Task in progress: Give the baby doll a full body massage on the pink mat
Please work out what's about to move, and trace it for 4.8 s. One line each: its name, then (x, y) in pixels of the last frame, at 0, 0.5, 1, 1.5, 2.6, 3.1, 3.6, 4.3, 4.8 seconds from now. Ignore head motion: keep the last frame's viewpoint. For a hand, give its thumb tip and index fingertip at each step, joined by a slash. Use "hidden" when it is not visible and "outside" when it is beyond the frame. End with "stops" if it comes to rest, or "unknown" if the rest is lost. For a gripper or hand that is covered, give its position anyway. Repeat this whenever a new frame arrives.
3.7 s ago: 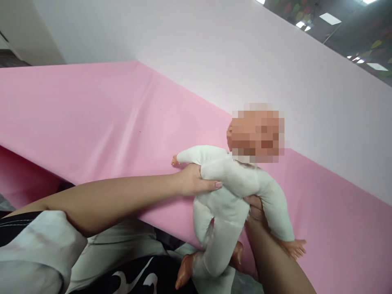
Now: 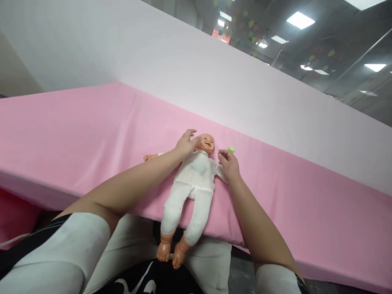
left hand: (201, 136)/(197, 132) (205, 140)/(203, 134) (203, 138)/(203, 134) (206, 142)/(203, 134) (206, 140)/(204, 135) (205, 141)/(202, 134) (204, 139)/(204, 135) (206, 141)/(204, 137) (201, 140)/(203, 135)
right hand: (218, 153)/(219, 151) (208, 142)/(213, 139) (213, 142)/(214, 139) (208, 142)/(213, 139) (212, 141)/(214, 140) (210, 144)/(214, 139) (213, 143)/(215, 141) (209, 142)/(214, 142) (213, 144)/(215, 141)

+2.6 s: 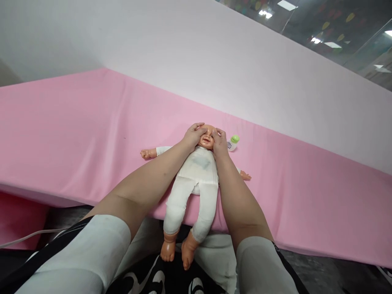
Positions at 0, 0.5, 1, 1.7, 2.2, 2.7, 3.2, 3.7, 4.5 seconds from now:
left hand: (207, 130)/(205, 124) (206, 130)/(203, 123) (205, 129)/(204, 124) (207, 131)/(205, 126) (202, 130)/(203, 125) (208, 132)/(204, 126) (203, 130)/(204, 124) (209, 130)/(208, 126) (206, 139)/(201, 128)
right hand: (213, 130)/(216, 130) (211, 134)/(216, 128) (215, 132)/(217, 130) (211, 131)/(216, 131) (215, 133)/(216, 130) (210, 133)/(216, 130) (214, 135)/(217, 129) (212, 131)/(216, 130) (208, 142)/(217, 133)

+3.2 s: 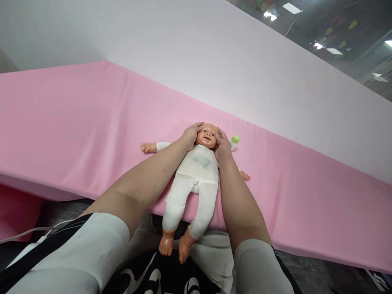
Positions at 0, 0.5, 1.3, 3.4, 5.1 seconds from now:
left hand: (204, 129)/(205, 123) (211, 129)/(209, 125) (207, 138)/(203, 127) (205, 137)/(204, 132) (203, 132)/(203, 130)
right hand: (215, 134)/(218, 129) (213, 130)/(217, 129) (209, 140)/(218, 132) (211, 139)/(216, 134) (217, 138)/(216, 135)

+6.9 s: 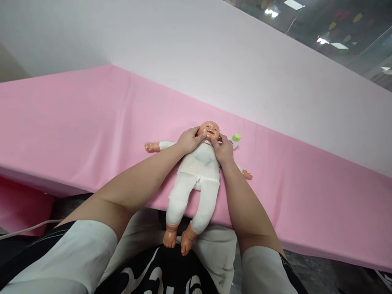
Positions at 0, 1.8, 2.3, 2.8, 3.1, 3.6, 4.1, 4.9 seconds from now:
left hand: (206, 134)/(205, 132) (244, 128)/(237, 138) (205, 122)/(212, 128) (178, 110)/(197, 114) (195, 118)/(214, 123) (180, 111)/(199, 115) (195, 117)/(213, 121) (188, 115)/(210, 119)
right hand: (212, 137)/(217, 134) (230, 147)/(235, 133) (210, 140)/(214, 126) (177, 161)/(181, 135) (187, 151)/(195, 128) (174, 167)/(180, 135) (188, 151)/(197, 130) (187, 151)/(197, 129)

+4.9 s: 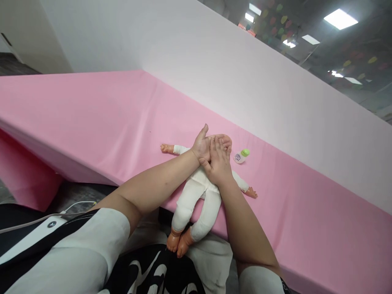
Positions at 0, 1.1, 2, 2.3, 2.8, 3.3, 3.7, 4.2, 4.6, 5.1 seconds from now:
left hand: (207, 125)/(226, 132) (199, 119)/(218, 128) (202, 120)/(222, 130) (191, 114)/(210, 121) (207, 123)/(225, 134) (199, 118)/(214, 128) (216, 156)/(216, 155) (212, 156)/(214, 152) (211, 154)/(211, 153) (210, 153)/(209, 152)
right hand: (200, 157)/(212, 138) (196, 162)/(207, 140) (197, 160)/(209, 139) (187, 171)/(197, 145) (194, 162)/(207, 139) (193, 167)/(197, 146) (215, 172)/(215, 160) (220, 166)/(220, 155) (207, 180)/(206, 165) (201, 184)/(200, 166)

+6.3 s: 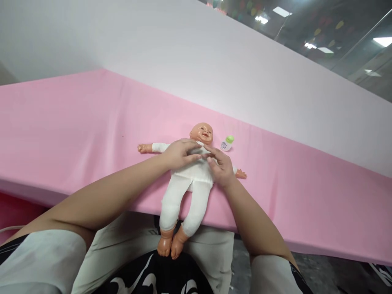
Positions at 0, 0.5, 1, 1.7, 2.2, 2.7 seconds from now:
right hand: (208, 159)/(204, 147) (218, 181)/(185, 173) (201, 171)/(186, 176) (187, 179)/(185, 161) (213, 156)/(210, 155) (214, 157)/(209, 154)

